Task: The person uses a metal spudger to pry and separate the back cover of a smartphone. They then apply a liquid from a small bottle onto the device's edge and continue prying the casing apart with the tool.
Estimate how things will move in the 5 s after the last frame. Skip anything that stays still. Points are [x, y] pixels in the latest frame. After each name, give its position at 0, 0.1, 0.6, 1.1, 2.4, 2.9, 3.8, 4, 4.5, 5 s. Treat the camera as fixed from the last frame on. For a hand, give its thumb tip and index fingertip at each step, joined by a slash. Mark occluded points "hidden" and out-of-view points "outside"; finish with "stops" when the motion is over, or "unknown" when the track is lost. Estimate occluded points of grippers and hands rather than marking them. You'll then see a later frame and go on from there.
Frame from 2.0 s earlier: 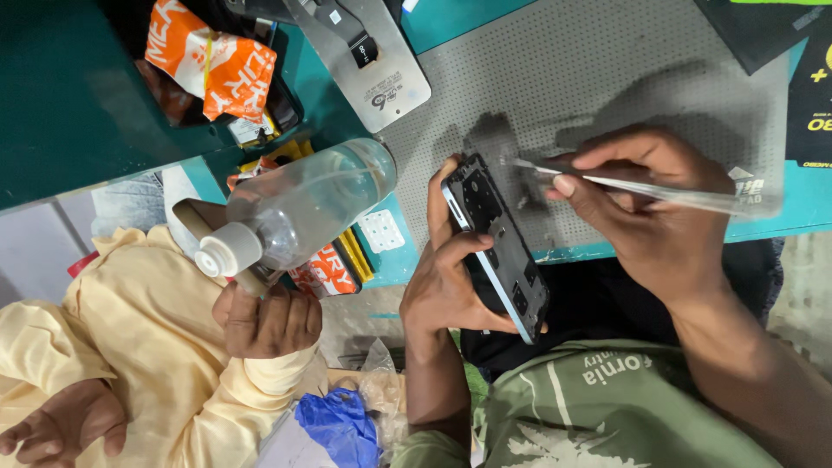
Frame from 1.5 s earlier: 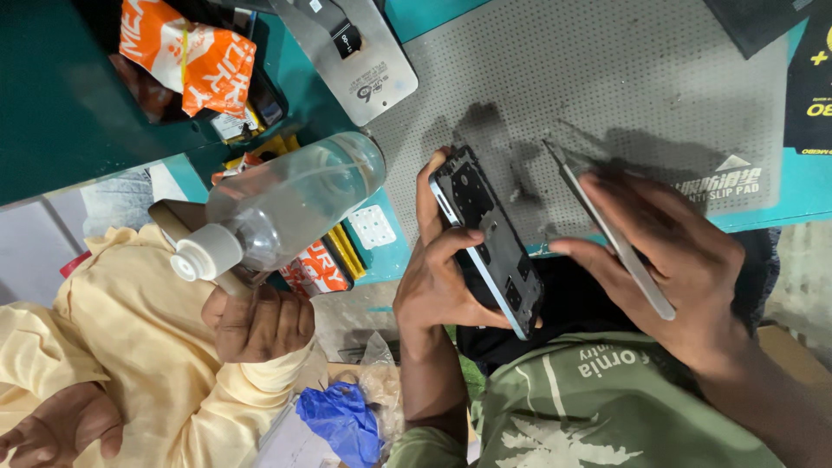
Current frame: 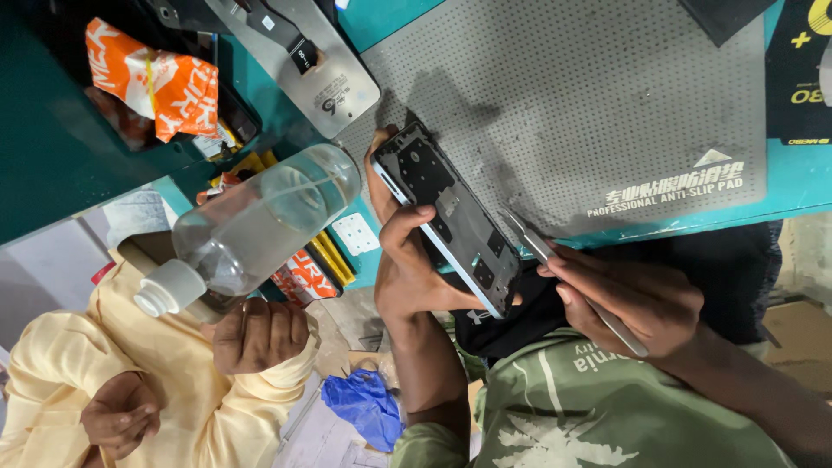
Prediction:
metal tweezers (prying tool): [578, 286] [578, 288] [568, 285] [567, 285] [530, 279] [549, 291] [499, 240] [501, 246] [534, 226] [516, 221]
right hand: [563, 282]/[558, 253] [566, 283]/[558, 257] [559, 287]/[553, 260] [557, 283]/[552, 259] [516, 261]/[510, 226] [530, 282]/[526, 247] [484, 225]/[474, 189] [483, 232]/[471, 195] [515, 222]/[504, 187] [502, 224]/[494, 185]

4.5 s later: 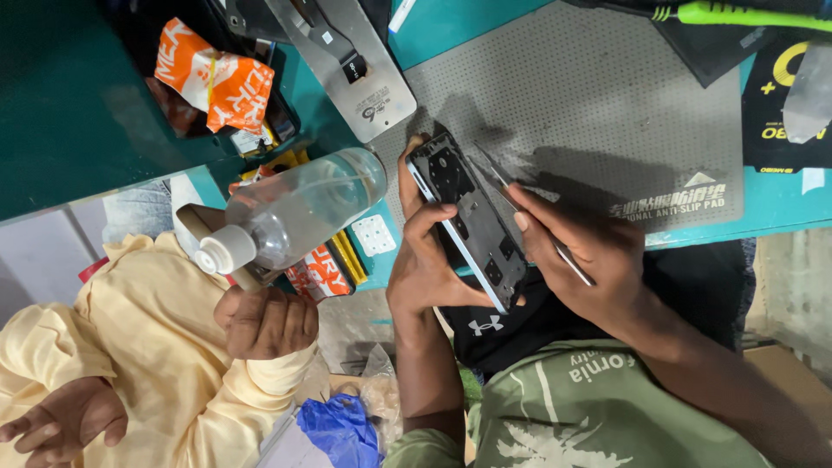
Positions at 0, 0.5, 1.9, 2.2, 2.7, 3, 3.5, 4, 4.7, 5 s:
metal tweezers (prying tool): [539, 224] [524, 219] [522, 231] [541, 222] [535, 226] [541, 223] [531, 219] [581, 208] [708, 353] [673, 342]
right hand: [523, 220]/[516, 188] [511, 223]/[508, 185] [517, 235]/[513, 202] [523, 224]/[520, 191] [521, 231]/[516, 197] [522, 222]/[516, 189] [508, 219]/[514, 179] [536, 207]/[541, 163] [685, 330]/[694, 306] [666, 320]/[673, 305]

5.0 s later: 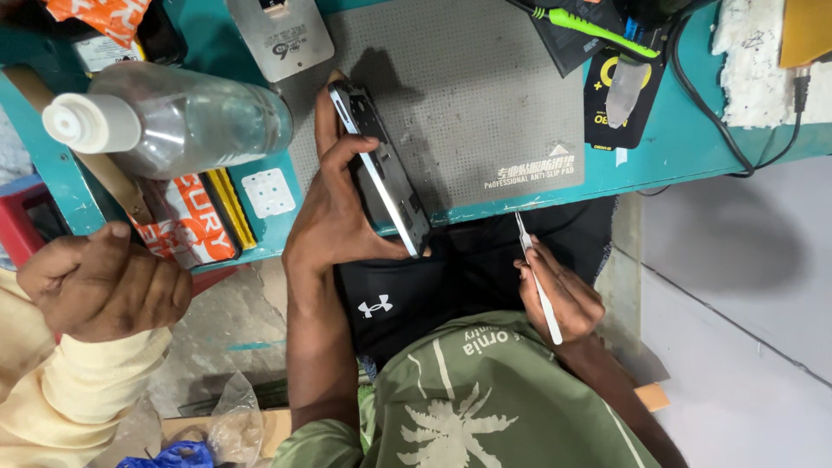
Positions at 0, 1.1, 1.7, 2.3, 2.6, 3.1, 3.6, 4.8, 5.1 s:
metal tweezers (prying tool): [538, 278] [629, 221] [624, 228] [676, 230] [671, 230] [608, 211] [632, 216] [664, 215] [642, 203]
right hand: [532, 264]/[536, 247] [619, 201]/[605, 197] [609, 205]/[604, 191] [662, 204]/[659, 195] [665, 213]/[662, 201] [592, 201]/[593, 183] [635, 195]/[615, 202] [685, 189]/[645, 207] [668, 180]/[623, 199]

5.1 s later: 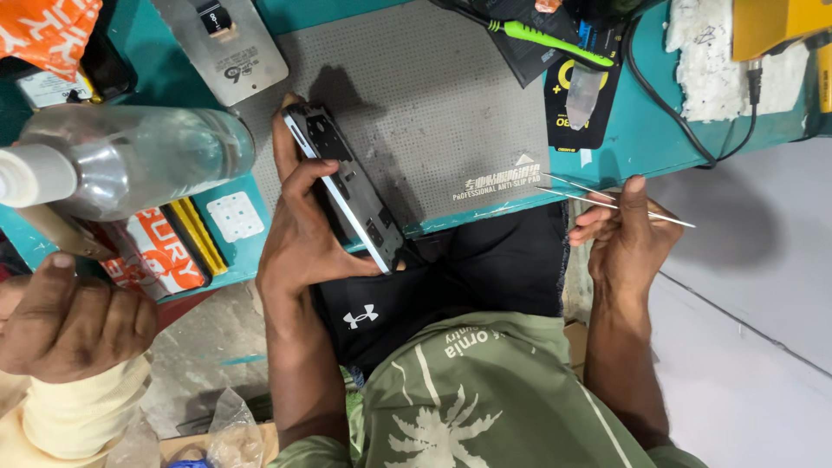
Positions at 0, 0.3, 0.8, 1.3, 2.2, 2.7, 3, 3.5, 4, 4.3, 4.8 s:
light blue smartphone frame: [343, 187] [342, 186] [341, 184] [340, 187] [340, 187] [341, 187] [340, 187] [344, 190] [349, 162] [348, 158] [338, 157]
metal tweezers (prying tool): [616, 203] [621, 205] [614, 222] [618, 226] [615, 210] [635, 201] [630, 204] [574, 232] [479, 247] [469, 259] [459, 266]
left hand: [400, 264]/[321, 160] [399, 267]/[319, 161] [396, 266]/[319, 160] [399, 267]/[319, 160] [396, 267]/[320, 159] [397, 267]/[319, 162] [396, 268]/[317, 161] [396, 263]/[325, 163] [401, 239]/[326, 125] [402, 243]/[323, 129] [395, 240]/[313, 129]
right hand: [639, 179]/[598, 199] [640, 182]/[605, 202] [618, 205]/[596, 216] [612, 204]/[600, 197] [612, 192]/[604, 181] [637, 181]/[629, 171] [630, 185]/[623, 174] [547, 214]/[550, 192] [463, 234]/[457, 206] [452, 253]/[451, 227] [443, 259]/[445, 236]

